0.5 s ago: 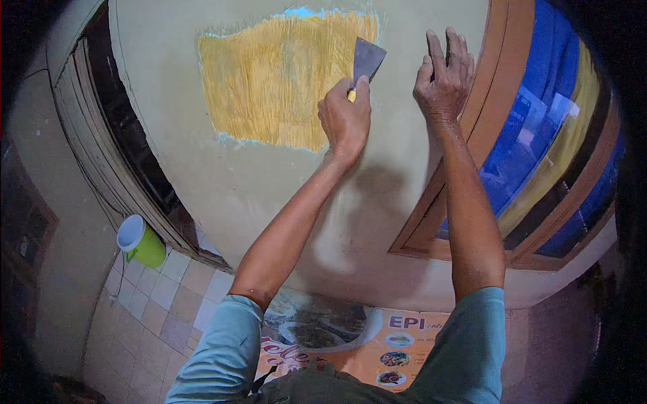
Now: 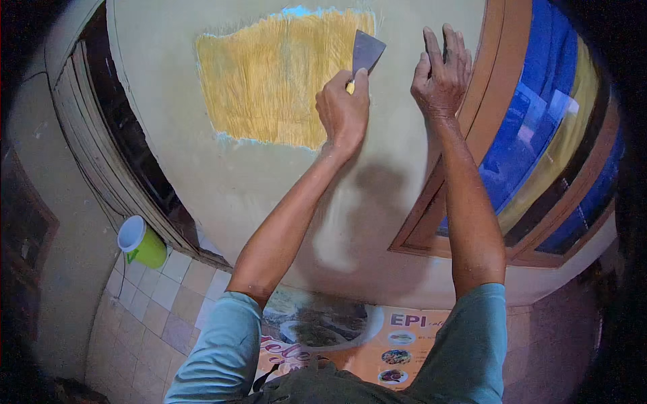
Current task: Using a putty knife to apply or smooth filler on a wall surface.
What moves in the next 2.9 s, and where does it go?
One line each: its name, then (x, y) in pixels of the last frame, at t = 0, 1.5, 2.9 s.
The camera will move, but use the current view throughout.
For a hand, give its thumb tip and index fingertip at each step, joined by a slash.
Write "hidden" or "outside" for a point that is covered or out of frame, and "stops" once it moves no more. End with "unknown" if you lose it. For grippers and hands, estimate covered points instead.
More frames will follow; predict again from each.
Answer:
metal putty knife with yellow handle: (365, 59) (343, 87) (366, 93)
left hand: (360, 73)/(353, 88) (337, 104)/(335, 116) (308, 118)/(291, 54)
right hand: (425, 55)/(425, 28) (428, 62)/(429, 33) (360, 121)/(371, 94)

